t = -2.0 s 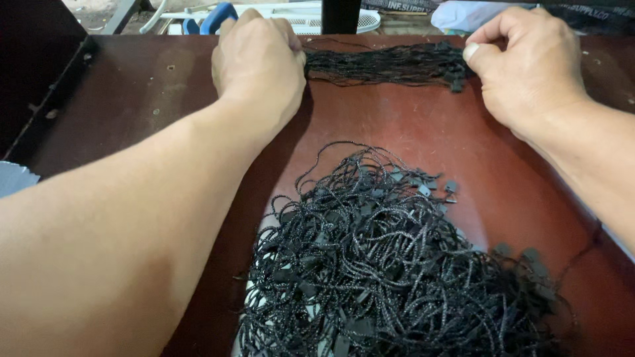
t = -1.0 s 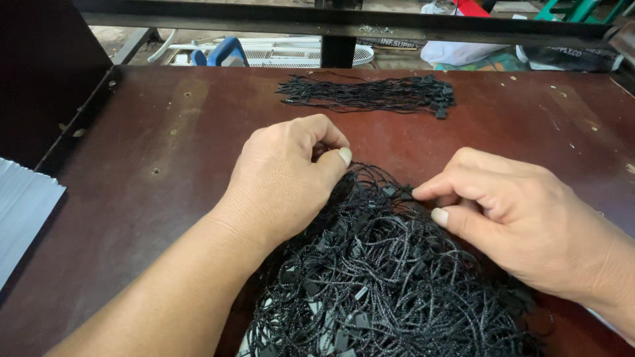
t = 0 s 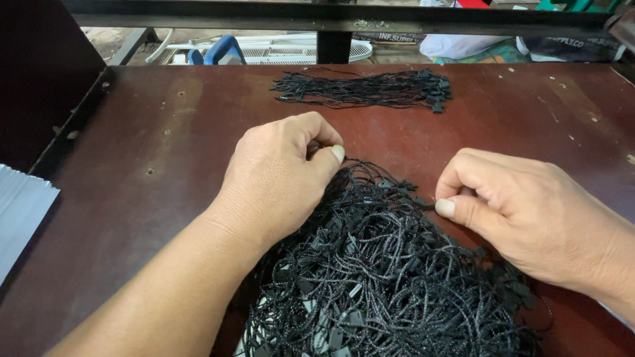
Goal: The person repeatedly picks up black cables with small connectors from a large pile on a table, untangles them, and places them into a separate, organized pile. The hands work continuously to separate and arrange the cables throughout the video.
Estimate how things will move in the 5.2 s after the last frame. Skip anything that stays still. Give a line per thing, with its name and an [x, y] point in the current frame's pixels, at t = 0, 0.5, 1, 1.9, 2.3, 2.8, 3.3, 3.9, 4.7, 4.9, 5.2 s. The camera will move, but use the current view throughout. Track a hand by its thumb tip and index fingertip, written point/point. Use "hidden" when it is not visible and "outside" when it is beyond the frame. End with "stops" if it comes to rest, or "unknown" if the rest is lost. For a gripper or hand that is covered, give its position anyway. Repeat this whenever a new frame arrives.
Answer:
black cord with small connector: [427, 207] [445, 160] [437, 143] [386, 79] [381, 79] [377, 82] hidden hidden hidden hidden hidden
black cord with small connector: hidden hidden hidden hidden hidden hidden hidden hidden [446, 226] [460, 232] [457, 197]
left hand: [334, 151]/[338, 156] [471, 186]/[466, 167] [408, 165]/[364, 191] [281, 84]/[293, 87] [297, 78]/[291, 81] [294, 83]/[296, 84] [267, 116]/[257, 93] [294, 156]/[301, 147] [319, 169]/[324, 168] [320, 169]/[326, 167] [458, 184]/[442, 141]
right hand: [446, 200]/[457, 214] [472, 150]/[493, 132] [510, 126]/[522, 113] [476, 78]/[474, 83] [466, 72]/[465, 74] [453, 76]/[451, 79] [481, 131]/[463, 131] [447, 228]/[426, 210] [459, 226]/[458, 240] [469, 207]/[474, 224] [477, 185]/[465, 170]

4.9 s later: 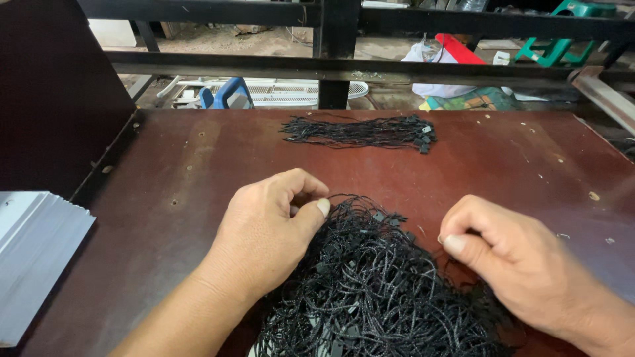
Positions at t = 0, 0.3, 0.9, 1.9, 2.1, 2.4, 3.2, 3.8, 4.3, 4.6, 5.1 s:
black cord with small connector: [443, 260] [438, 229] [445, 209] [402, 180] [394, 187] [385, 188] [378, 194] [373, 173] [367, 133] [364, 132] hidden
left hand: [321, 204]/[326, 202] [429, 219]/[419, 184] [422, 223]/[419, 247] [328, 171]/[322, 189] [309, 185]/[295, 207] [300, 184]/[281, 202] [287, 190]/[279, 205] [295, 165]/[293, 177] [293, 131]/[296, 136] [294, 128]/[296, 131] [286, 134]/[286, 134]
right hand: [449, 238]/[455, 253] [454, 219]/[444, 206] [469, 189]/[467, 190] [489, 182]/[488, 181] [485, 181]/[486, 182] [472, 187]/[467, 193] [471, 196]/[468, 204] [451, 168]/[449, 178] [442, 136]/[433, 138] [435, 133]/[430, 135] [446, 136]/[443, 127]

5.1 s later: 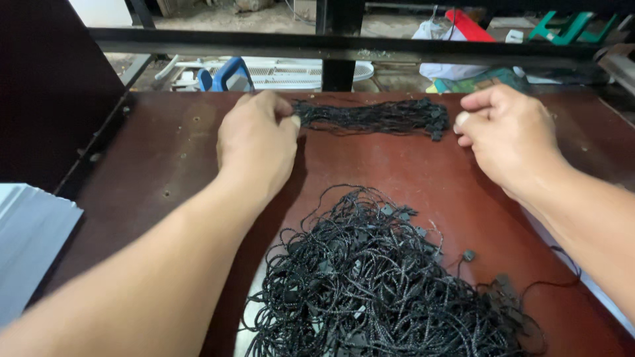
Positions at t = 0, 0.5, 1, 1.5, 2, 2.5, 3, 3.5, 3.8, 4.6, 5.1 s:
black cord with small connector: hidden hidden hidden hidden hidden hidden hidden hidden hidden [391, 208] [399, 192]
left hand: [289, 116]/[289, 117] [304, 163]/[306, 169] [301, 162]/[303, 169] [297, 162]/[303, 170] [300, 161]/[304, 170] [300, 161]/[304, 169] [301, 161]/[305, 169] [342, 184]/[340, 183] [371, 224]/[361, 209] [369, 222]/[362, 215] [364, 212]/[362, 209]
right hand: [465, 120]/[462, 110] [449, 246]/[423, 243] [446, 242]/[453, 256] [461, 267]/[446, 257] [451, 248]/[447, 257] [453, 242]/[443, 248] [451, 234]/[457, 243] [447, 227]/[431, 225] [395, 211]/[377, 197] [405, 214]/[409, 216] [435, 184]/[420, 190]

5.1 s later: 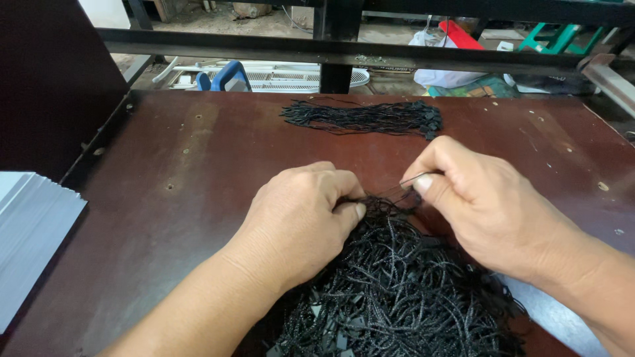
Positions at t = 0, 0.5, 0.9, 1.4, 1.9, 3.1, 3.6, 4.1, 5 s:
black cord with small connector: [393, 188] [417, 176] [402, 162] [399, 186] [420, 168] [424, 179] [406, 139] [369, 133] [367, 121]
left hand: [360, 207]/[358, 204] [418, 195]/[421, 180] [362, 162]/[352, 184] [314, 166]/[327, 150] [406, 180]/[408, 197] [417, 156]/[400, 129] [336, 135]/[345, 156] [288, 130]/[293, 139] [288, 114]/[286, 109]
right hand: [426, 180]/[413, 186] [425, 174]/[417, 166] [450, 167]/[448, 172] [455, 175]/[442, 169] [450, 159]/[441, 143] [426, 172]/[420, 170] [478, 148]/[472, 149] [450, 133]/[445, 142] [446, 121]/[441, 121]

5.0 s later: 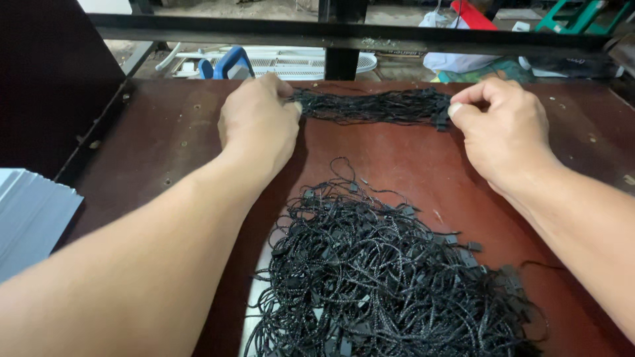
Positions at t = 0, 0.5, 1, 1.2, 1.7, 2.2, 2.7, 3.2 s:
black cord with small connector: hidden hidden hidden [429, 240] [444, 217] [441, 205] [441, 188] [423, 163]
left hand: [291, 104]/[289, 98] [339, 167]/[337, 170] [350, 182]/[351, 188] [349, 181]/[350, 189] [349, 182]/[349, 187] [392, 151]/[401, 140] [419, 191]/[409, 210] [409, 160]/[398, 179]
right hand: [460, 109]/[455, 109] [420, 218]/[397, 209] [428, 221]/[420, 208] [433, 235]/[424, 236] [452, 215]/[436, 187] [454, 200]/[445, 172] [439, 153]/[446, 150] [435, 142]/[448, 161]

